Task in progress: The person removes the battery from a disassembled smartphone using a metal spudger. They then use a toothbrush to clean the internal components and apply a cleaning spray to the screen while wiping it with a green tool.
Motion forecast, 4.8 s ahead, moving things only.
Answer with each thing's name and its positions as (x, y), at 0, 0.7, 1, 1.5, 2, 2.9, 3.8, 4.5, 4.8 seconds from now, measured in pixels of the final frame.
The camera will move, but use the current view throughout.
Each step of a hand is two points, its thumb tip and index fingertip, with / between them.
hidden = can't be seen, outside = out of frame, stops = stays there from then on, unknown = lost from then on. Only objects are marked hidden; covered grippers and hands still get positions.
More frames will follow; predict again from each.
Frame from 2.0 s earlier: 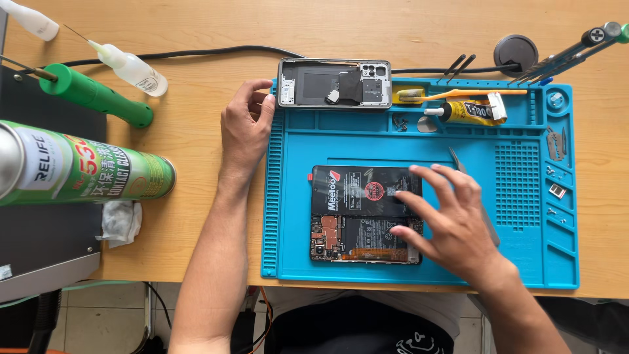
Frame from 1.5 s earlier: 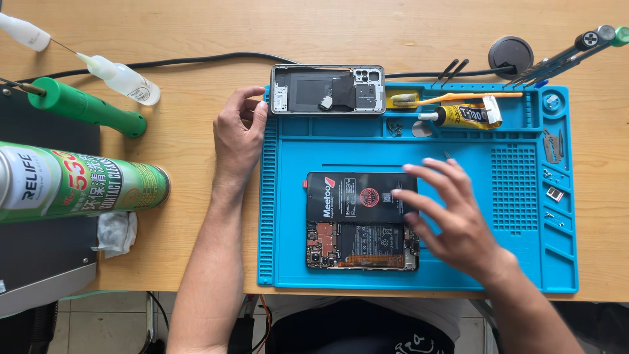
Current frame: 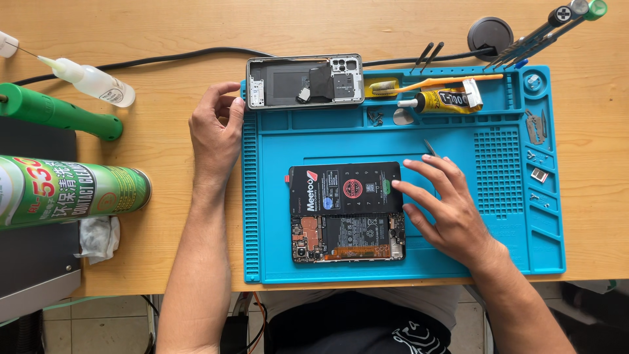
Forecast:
right hand: (406, 203)/(393, 184) (404, 205)/(398, 170) (408, 222)/(406, 186) (346, 295)/(340, 269) (344, 292)/(340, 267) stops

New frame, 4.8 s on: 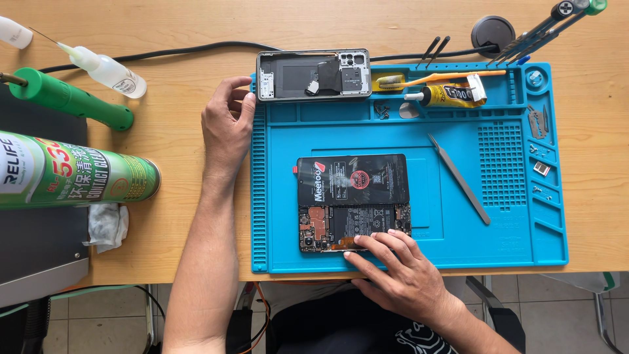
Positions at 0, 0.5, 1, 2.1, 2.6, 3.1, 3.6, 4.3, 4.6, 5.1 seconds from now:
left hand: (252, 94)/(253, 82) (251, 93)/(253, 82) (251, 94)/(253, 81) (251, 92)/(253, 81) (251, 91)/(253, 81) (252, 91)/(253, 80) (250, 90)/(251, 80) (287, 173)/(292, 159) (294, 176)/(293, 168) (296, 174)/(294, 166)
right hand: (352, 278)/(348, 254) (352, 278)/(349, 254) (352, 278)/(349, 254) (352, 257)/(351, 209) (347, 247)/(350, 203) (372, 225)/(370, 180) (354, 217)/(349, 171) (369, 206)/(360, 156) (368, 207)/(361, 154) (426, 186)/(406, 178)

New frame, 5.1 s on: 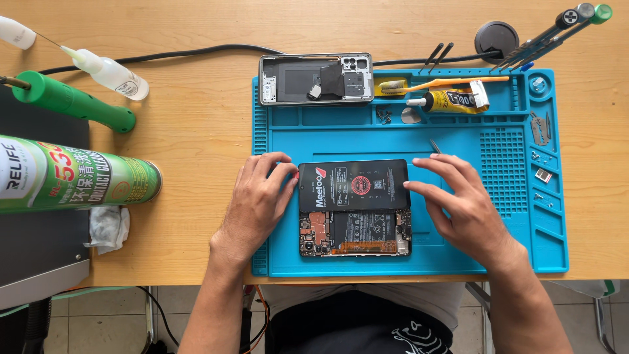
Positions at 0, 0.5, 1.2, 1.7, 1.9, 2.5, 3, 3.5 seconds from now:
clear Meetoo protective film with red pull tab: (353, 185) (353, 185) (353, 185) (351, 194) (351, 193) (351, 193) (374, 191) (417, 190)
left hand: (297, 179)/(294, 171) (294, 178)/(300, 172) (295, 175)/(300, 169) (296, 178)/(301, 168) (295, 178)/(300, 163) (299, 184)/(303, 162) (303, 211)/(306, 150) (306, 213)/(306, 149)
right hand: (426, 192)/(406, 185) (416, 196)/(396, 187) (367, 168)/(352, 162) (306, 169)/(304, 165) (311, 170)/(313, 168) (345, 180)/(350, 181) (401, 179)/(395, 180) (460, 183)/(458, 172)

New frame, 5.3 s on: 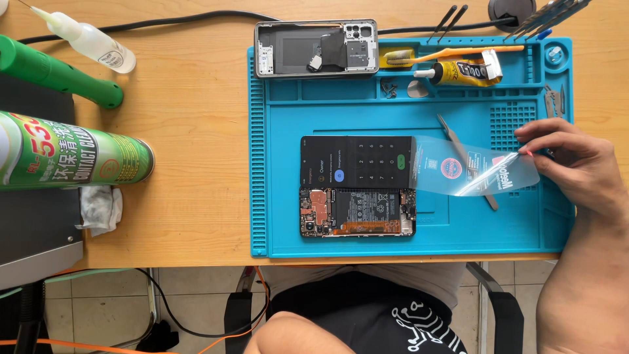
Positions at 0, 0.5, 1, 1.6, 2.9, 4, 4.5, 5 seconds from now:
clear Meetoo protective film with red pull tab: (473, 168) (470, 169) (467, 170) (466, 169) (462, 168) (431, 167) (352, 160) (352, 160)
right hand: (530, 158)/(522, 152) (524, 156)/(517, 150) (521, 156)/(513, 149) (519, 161)/(511, 153) (518, 161)/(508, 152) (479, 162)/(473, 151) (458, 156)/(448, 135) (413, 164)/(402, 162)

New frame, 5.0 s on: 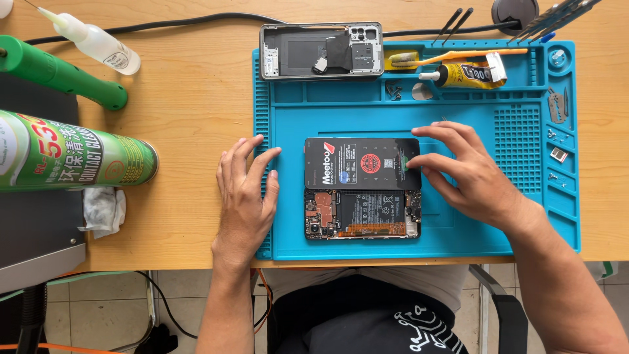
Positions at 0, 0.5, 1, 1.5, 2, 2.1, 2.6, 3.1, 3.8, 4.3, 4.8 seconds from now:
left hand: (272, 172)/(279, 151) (270, 174)/(277, 151) (269, 173)/(276, 150) (270, 172)/(276, 148) (269, 171)/(278, 148) (270, 173)/(279, 149) (310, 192)/(312, 160) (305, 182)/(300, 148) (302, 181)/(298, 150) (307, 185)/(308, 158) (304, 179)/(305, 154)
right hand: (422, 168)/(411, 166) (384, 164)/(365, 166) (313, 172)/(297, 174) (439, 176)/(426, 159) (433, 177)/(416, 154) (434, 177)/(415, 153) (369, 258)/(367, 233) (358, 274)/(356, 243) (357, 273)/(355, 242) (359, 263)/(353, 238) (360, 264)/(355, 240)

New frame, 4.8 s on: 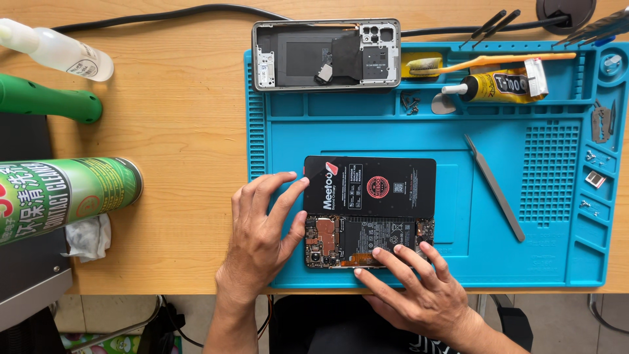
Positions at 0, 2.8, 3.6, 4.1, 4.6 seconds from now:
left hand: (303, 210)/(305, 182) outside (274, 212)/(285, 204) (276, 211)/(288, 203) (278, 211)/(289, 202)

